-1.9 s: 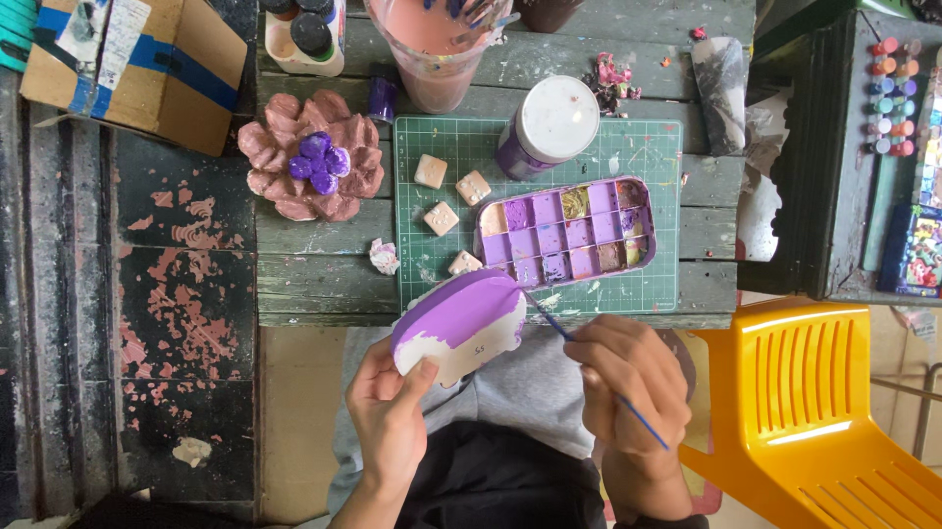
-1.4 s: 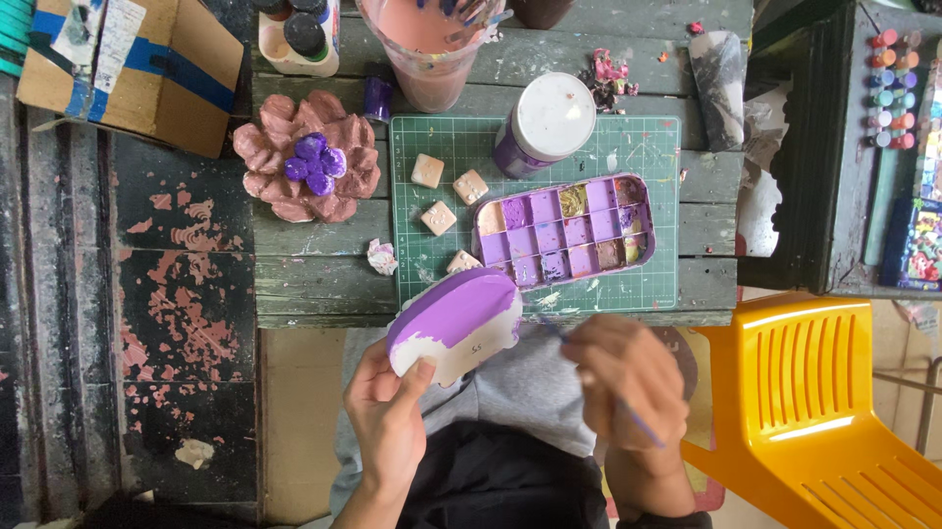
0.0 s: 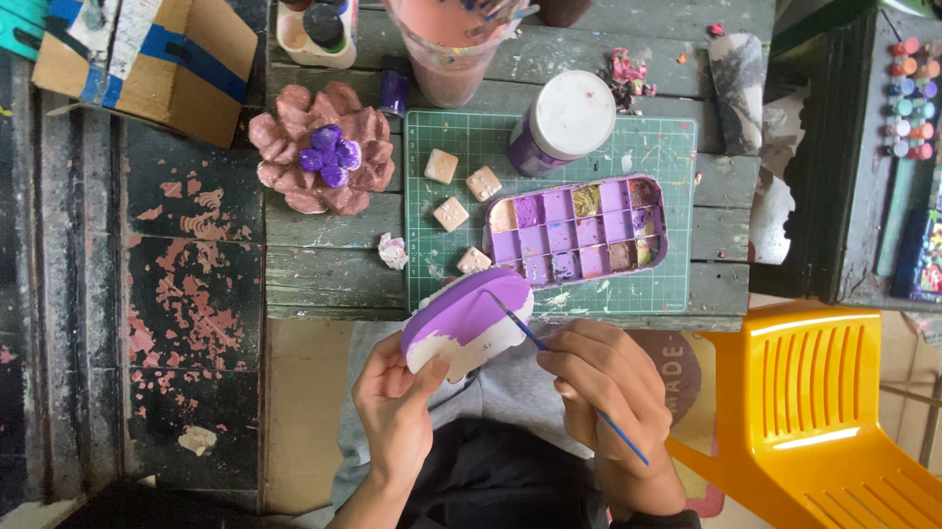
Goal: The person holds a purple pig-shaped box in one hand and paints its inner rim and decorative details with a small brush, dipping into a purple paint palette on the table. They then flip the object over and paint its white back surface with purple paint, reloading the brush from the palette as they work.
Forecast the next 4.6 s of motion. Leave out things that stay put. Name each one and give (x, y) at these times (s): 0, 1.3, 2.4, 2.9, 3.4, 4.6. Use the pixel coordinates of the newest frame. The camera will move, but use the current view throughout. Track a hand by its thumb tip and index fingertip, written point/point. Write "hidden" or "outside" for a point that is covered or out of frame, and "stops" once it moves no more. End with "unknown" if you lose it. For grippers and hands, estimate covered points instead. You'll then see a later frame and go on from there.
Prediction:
purple and white pig-shaped box: (467, 322) (469, 321) (461, 318) (441, 311) (441, 313) (452, 311)
small blue paintbrush: (568, 378) (564, 379) (570, 406) (629, 284) (584, 245) (590, 382)
left hand: (440, 366)/(418, 333) (440, 363)/(420, 332) (428, 357)/(417, 335) (409, 353)/(404, 335) (408, 355)/(404, 334) (421, 352)/(415, 335)
right hand: (553, 363)/(558, 351) (554, 369)/(553, 354) (558, 385)/(544, 383) (634, 282)/(622, 280) (580, 229)/(571, 230) (586, 379)/(576, 362)

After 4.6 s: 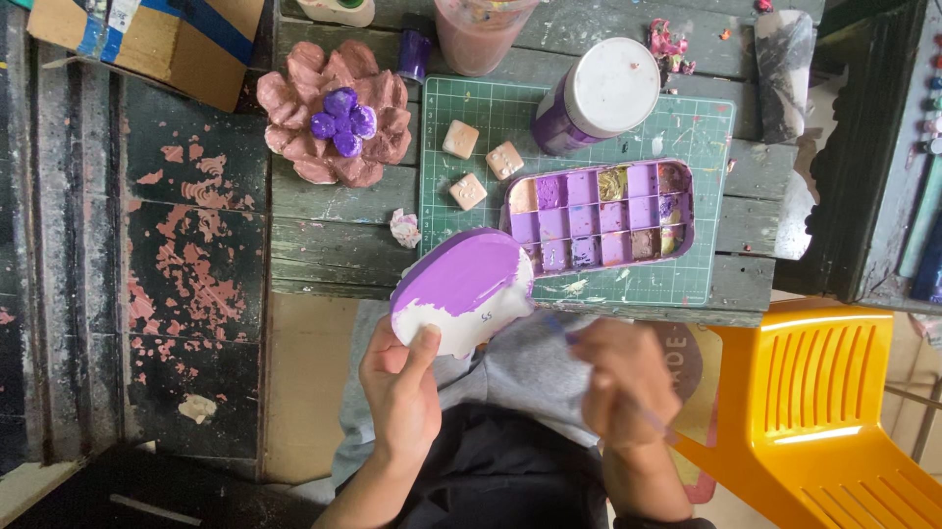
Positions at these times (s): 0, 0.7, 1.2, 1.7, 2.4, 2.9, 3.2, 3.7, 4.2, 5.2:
small blue paintbrush: (603, 373) (615, 365) (591, 384) (539, 413) (591, 385) (579, 334) (578, 330) (612, 331) (576, 407) (598, 398)
right hand: (600, 369)/(589, 351) (609, 347)/(601, 333) (584, 370)/(579, 368) (534, 406)/(532, 396) (604, 390)/(586, 370) (592, 331)/(572, 326) (607, 332)/(588, 325) (638, 333)/(619, 329) (584, 392)/(573, 397) (594, 374)/(585, 368)

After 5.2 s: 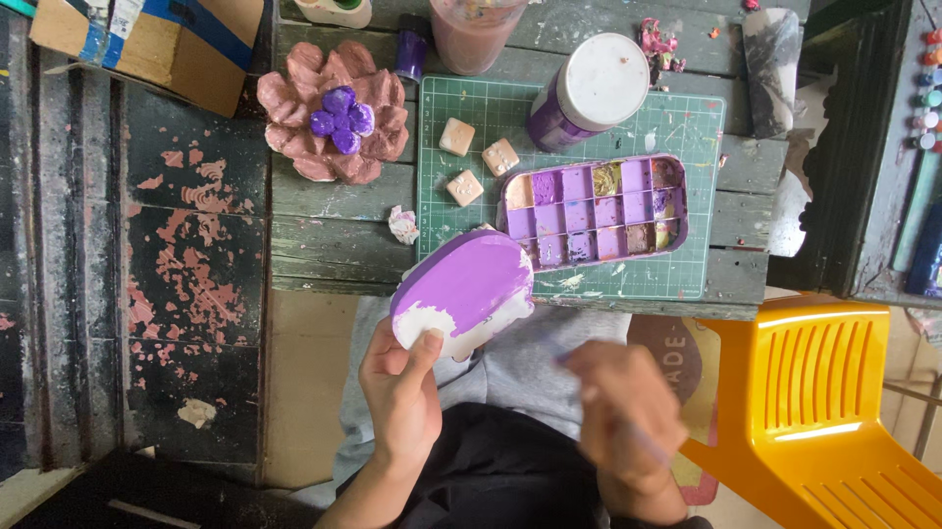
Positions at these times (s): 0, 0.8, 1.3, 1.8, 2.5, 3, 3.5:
purple and white pig-shaped box: (462, 292) (462, 297) (462, 298) (458, 296) (458, 296) (447, 299) (444, 300)
small blue paintbrush: (596, 391) (594, 384) (552, 412) (605, 380) (580, 380) (614, 227) (615, 226)
left hand: (431, 338)/(421, 312) (430, 341)/(420, 314) (430, 340)/(419, 314) (426, 340)/(417, 312) (426, 339)/(419, 311) (418, 344)/(401, 317) (412, 343)/(401, 319)
right hand: (591, 368)/(583, 362) (586, 366)/(580, 359) (555, 387)/(546, 389) (593, 360)/(592, 356) (583, 379)/(583, 369) (609, 226)/(601, 220) (604, 221)/(597, 219)

